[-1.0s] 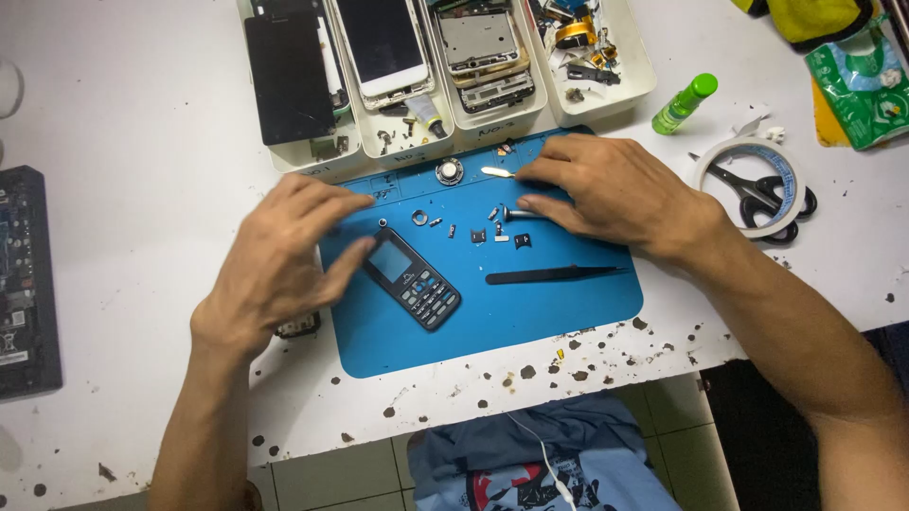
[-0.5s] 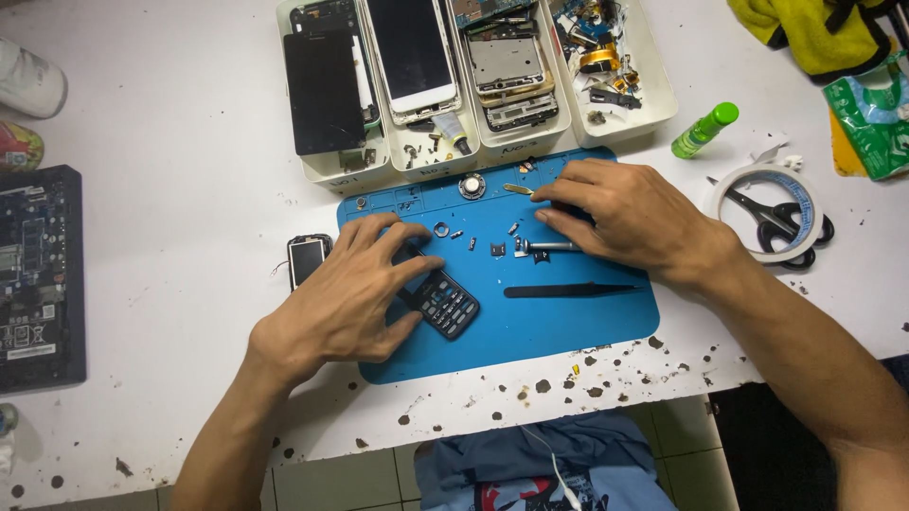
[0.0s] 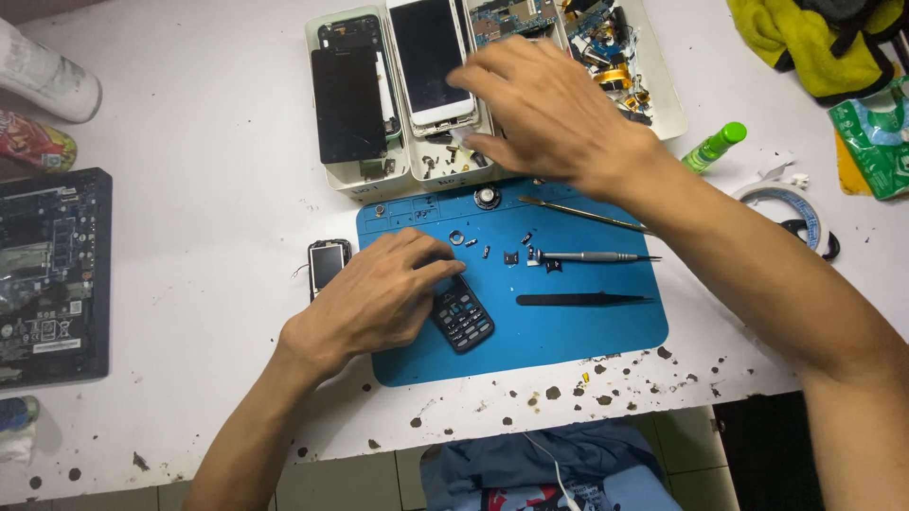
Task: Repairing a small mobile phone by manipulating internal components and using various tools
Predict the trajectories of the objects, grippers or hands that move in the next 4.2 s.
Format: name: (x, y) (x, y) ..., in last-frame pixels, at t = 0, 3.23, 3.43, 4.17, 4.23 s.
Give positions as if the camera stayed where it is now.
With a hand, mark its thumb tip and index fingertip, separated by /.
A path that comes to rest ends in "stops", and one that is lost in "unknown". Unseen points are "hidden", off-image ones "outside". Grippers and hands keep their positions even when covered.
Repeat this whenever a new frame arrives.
stack of white smartphones: (430, 60) hidden hidden (391, 41) (390, 41)
small glue tube: (466, 139) (466, 139) (452, 101) (418, 109) (421, 106)
left hand: (430, 289)/(461, 267) (503, 192)/(485, 145) (493, 185)/(477, 150) (443, 169)/(407, 160) (447, 167)/(415, 156)

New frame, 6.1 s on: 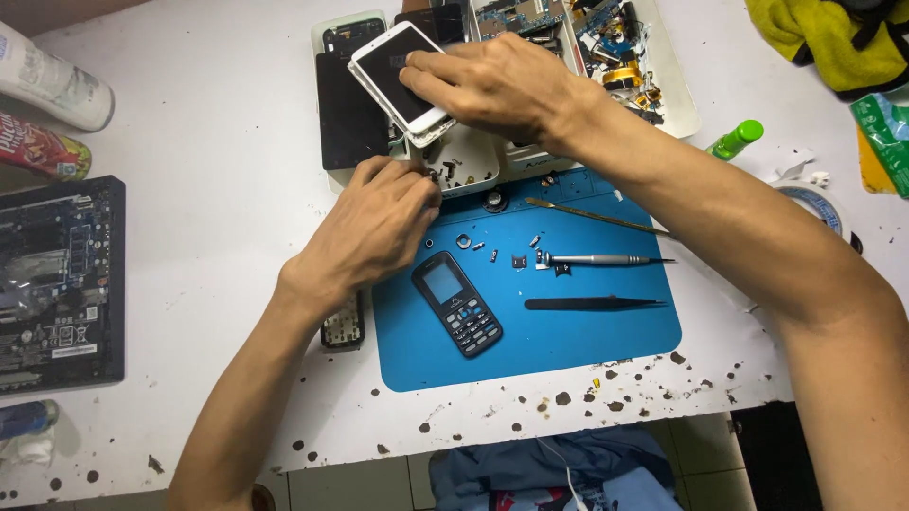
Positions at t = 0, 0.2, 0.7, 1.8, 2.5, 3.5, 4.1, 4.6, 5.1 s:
stack of white smartphones: (408, 80) (396, 59) (416, 100) (425, 117) (448, 107) stops
silver precision screwdriver: (602, 260) (602, 260) (602, 260) (602, 260) (602, 260) (608, 230) stops
left hand: (434, 210)/(431, 207) (434, 221)/(432, 214) (426, 227)/(424, 218) (428, 209)/(425, 196) (421, 238)/(409, 242) (401, 254)/(402, 230) (377, 224)/(377, 210) (377, 229)/(377, 213) (410, 253)/(405, 241)
right hand: (443, 71)/(409, 68) (439, 51)/(402, 42) (453, 100)/(420, 91) (444, 174)/(443, 94) (595, 244)/(593, 217) (629, 252)/(616, 221) (642, 221)/(635, 196) (638, 223)/(634, 197) (626, 238)/(626, 219)

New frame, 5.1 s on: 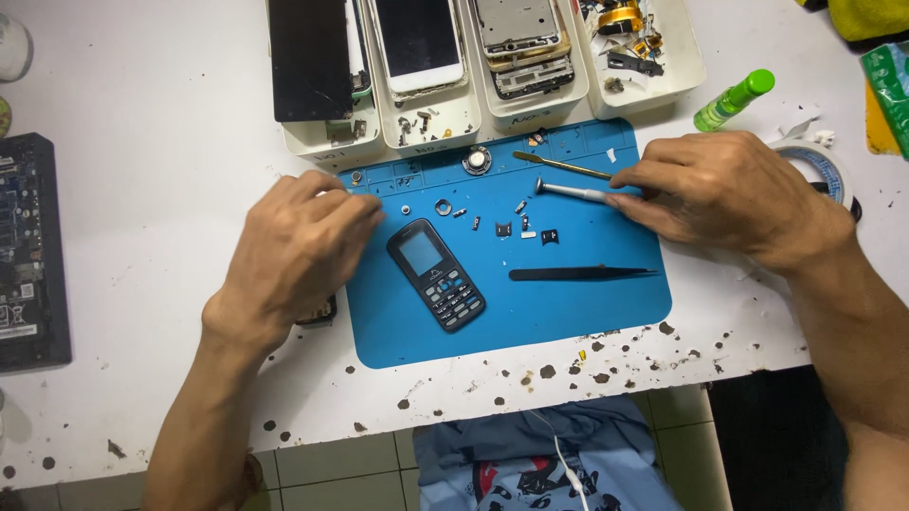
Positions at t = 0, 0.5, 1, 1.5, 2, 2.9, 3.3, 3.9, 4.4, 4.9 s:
black phone front cover: (436, 275) (442, 283) (452, 284) (457, 287) (458, 290) (463, 296) (456, 292) (455, 284) (456, 286) (453, 278)
black tweezers: (582, 274) (582, 274) (582, 274) (582, 274) (582, 274) (582, 274) (564, 267) (610, 258) (620, 272) (620, 272)
left hand: (381, 221)/(376, 208) (426, 307)/(461, 263) (449, 293)/(474, 260) (459, 292)/(481, 258) (462, 294)/(481, 265) (468, 321)/(487, 289) (472, 322)/(484, 287) (463, 312)/(477, 279) (463, 313)/(478, 283) (428, 309)/(462, 262)
right hand: (619, 204)/(619, 183) (605, 206)/(606, 192) (501, 313)/(477, 242) (501, 290)/(486, 233) (515, 291)/(501, 215) (514, 295)/(494, 245) (548, 276)/(536, 251) (604, 275)/(594, 259) (585, 251)/(581, 236) (554, 257)/(551, 237)

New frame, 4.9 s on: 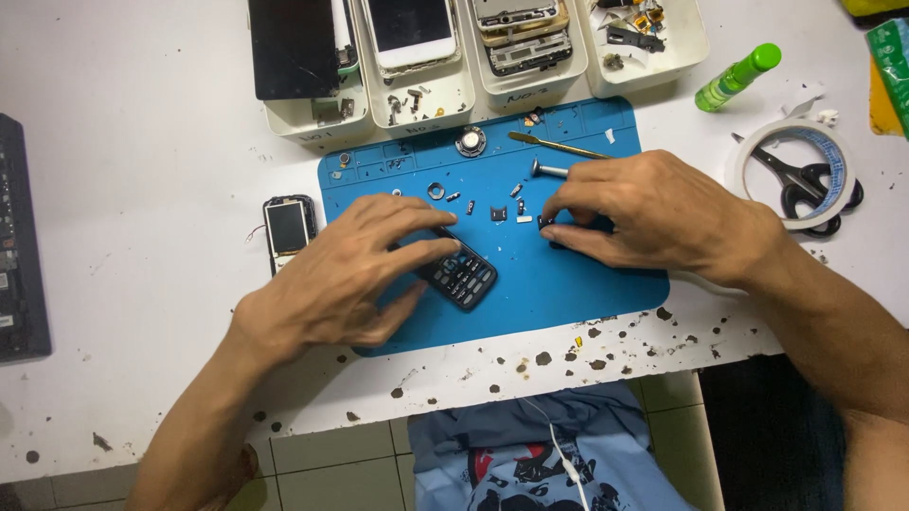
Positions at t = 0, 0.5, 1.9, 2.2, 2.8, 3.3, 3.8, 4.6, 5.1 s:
left hand: (421, 295)/(457, 246) (441, 299)/(449, 274) (457, 301)/(445, 205) (455, 298)/(444, 194) (442, 300)/(419, 212) (446, 300)/(424, 210) (396, 205)/(392, 194) (374, 180)/(377, 169) (371, 182)/(380, 174)
right hand: (551, 241)/(548, 220) (502, 291)/(497, 284) (504, 289)/(511, 281) (511, 254)/(515, 245) (512, 242)/(510, 231) (491, 315)/(488, 296) (555, 177)/(554, 162) (528, 197)/(510, 179) (541, 187)/(541, 175)

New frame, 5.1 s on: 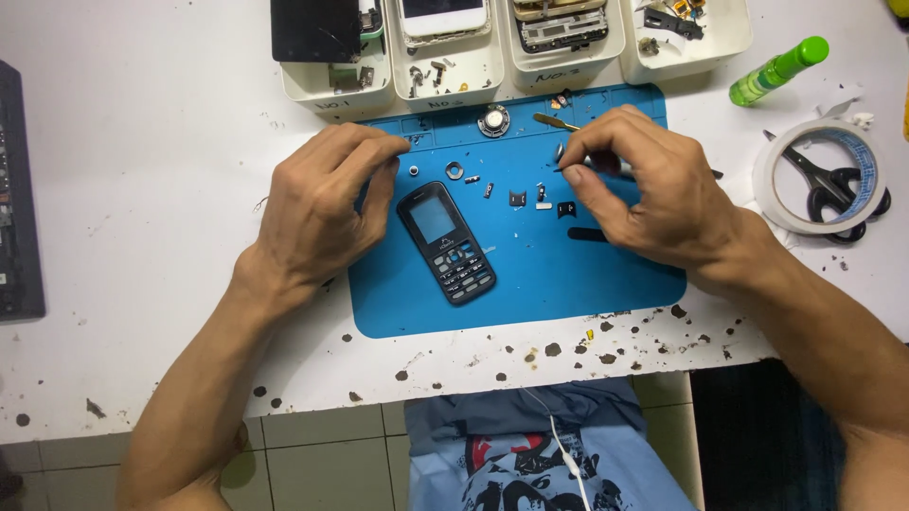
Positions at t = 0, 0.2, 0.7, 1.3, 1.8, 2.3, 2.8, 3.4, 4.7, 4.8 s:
tiny black and silver component: (489, 190) (489, 190) (489, 190) (489, 190) (484, 193) (558, 141) (519, 242) stops
left hand: (391, 157)/(401, 148) (400, 162)/(409, 154) (408, 168)/(415, 156) (415, 173)/(415, 160) (413, 172)/(416, 156) (409, 171)/(413, 156) (412, 175)/(416, 162) (417, 178)/(416, 163) (415, 173)/(415, 155) (415, 171)/(415, 153)
right hand: (567, 173)/(569, 161) (575, 171)/(557, 132) (572, 173)/(567, 154) (564, 170)/(555, 150) (484, 207)/(488, 177) (562, 161)/(562, 143) (540, 242)/(518, 226) (590, 158)/(545, 150) (568, 166)/(572, 145) (562, 174)/(569, 156)

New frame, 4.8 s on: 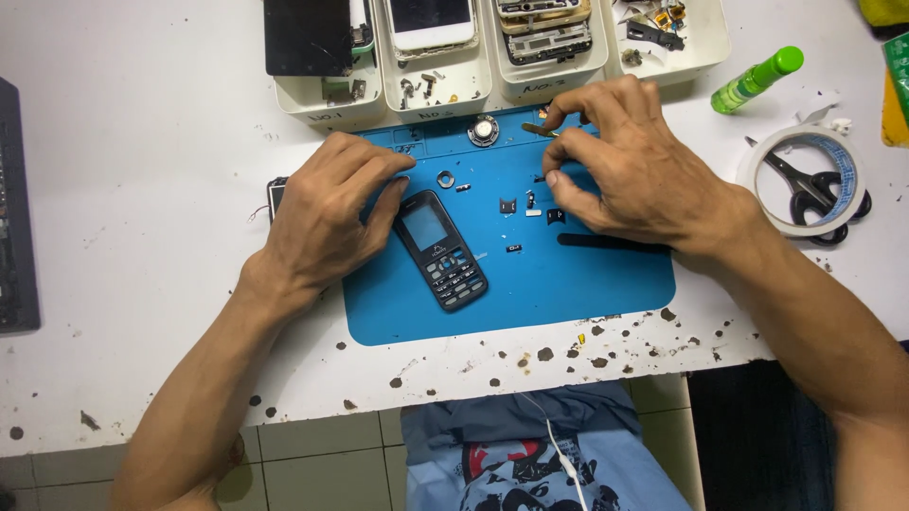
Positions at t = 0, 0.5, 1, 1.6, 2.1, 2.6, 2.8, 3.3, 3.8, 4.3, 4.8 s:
tiny black and silver component: (540, 179) (499, 224) (499, 224) (499, 224) (499, 224) (499, 224) (499, 224) hidden hidden hidden hidden
tiny black and silver component: (530, 199) (533, 199) (537, 198) (534, 169) (545, 168) (538, 175) (527, 187) (487, 220) hidden hidden hidden
tiny black and silver component: (463, 187) (463, 187) (463, 187) (463, 187) (466, 188) (469, 189) (456, 203) (440, 200) (459, 210) (486, 219) (491, 231)
left hand: (409, 179)/(408, 161) (410, 182)/(410, 162) (410, 179)/(412, 162) (417, 181)/(434, 158) (479, 190)/(461, 204) (468, 175)/(482, 153) (450, 193)/(448, 173) (431, 192)/(425, 174) (449, 209)/(427, 182) (466, 226)/(462, 207) (479, 239)/(490, 227)
right hand: (553, 181)/(559, 163) (528, 209)/(517, 188) (548, 203)/(541, 187) (543, 178)/(527, 153) (551, 175)/(539, 151) (545, 182)/(535, 164) (536, 198)/(524, 179) (494, 231)/(488, 215) (484, 237)/(474, 203) (497, 217)/(483, 216) (503, 237)/(491, 214)

